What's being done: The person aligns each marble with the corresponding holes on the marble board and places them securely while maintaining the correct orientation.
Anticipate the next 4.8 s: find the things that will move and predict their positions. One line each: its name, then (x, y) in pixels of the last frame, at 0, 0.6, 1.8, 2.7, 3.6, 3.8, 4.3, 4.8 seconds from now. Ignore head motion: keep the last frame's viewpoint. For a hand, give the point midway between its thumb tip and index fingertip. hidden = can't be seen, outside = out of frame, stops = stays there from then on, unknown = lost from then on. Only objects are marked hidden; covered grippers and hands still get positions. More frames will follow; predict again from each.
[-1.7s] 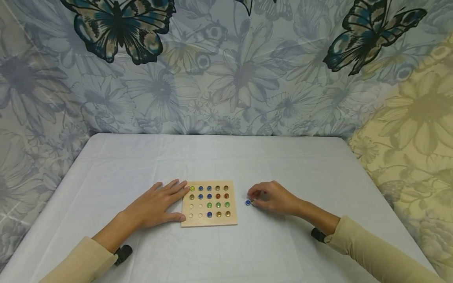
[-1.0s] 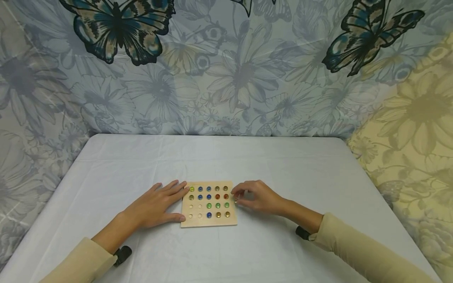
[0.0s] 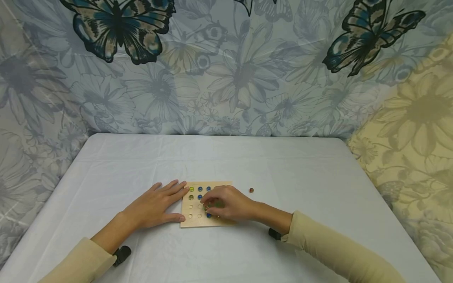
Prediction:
amber glass marble: (206, 208) (198, 214) stops
blue glass marble: hidden (258, 204) hidden (259, 204) (251, 200) (246, 199) (232, 199) (217, 203)
right hand: (209, 209) (201, 214) (244, 195) (262, 205) (255, 199) (250, 198) (235, 199) (220, 203)

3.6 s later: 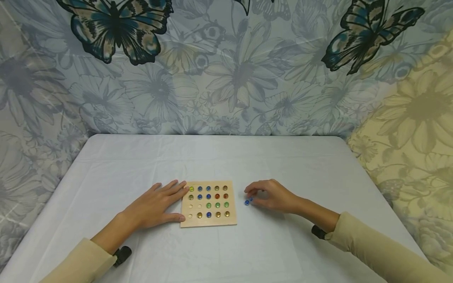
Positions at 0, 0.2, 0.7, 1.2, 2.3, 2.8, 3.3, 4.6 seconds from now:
blue glass marble: (251, 200) (245, 199) (231, 198) (216, 203) (200, 204) stops
right hand: (255, 199) (249, 198) (235, 198) (219, 203) (201, 204) (204, 202) (231, 197) (251, 202)

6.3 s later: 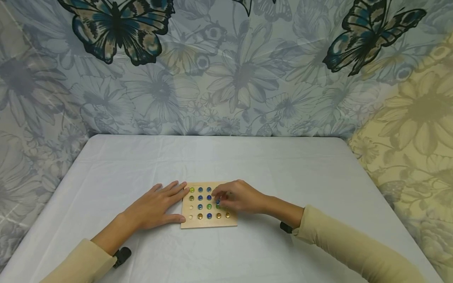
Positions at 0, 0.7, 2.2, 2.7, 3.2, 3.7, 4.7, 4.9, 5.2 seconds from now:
blue glass marble: (218, 203) (196, 206) (191, 207) stops
reddish-brown glass marble: (252, 190) (252, 190) (252, 190) hidden hidden hidden (247, 189) (244, 190) (237, 192)
right hand: (221, 202) (199, 206) (194, 201) (225, 185) (243, 187) (252, 188) (251, 190) (248, 192) (241, 194)

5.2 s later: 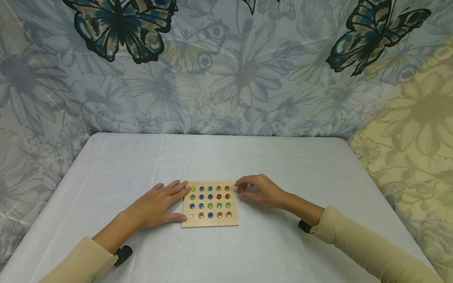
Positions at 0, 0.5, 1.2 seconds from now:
reddish-brown glass marble: (239, 192) (222, 196) (201, 206)
right hand: (242, 193) (226, 198) (205, 209)

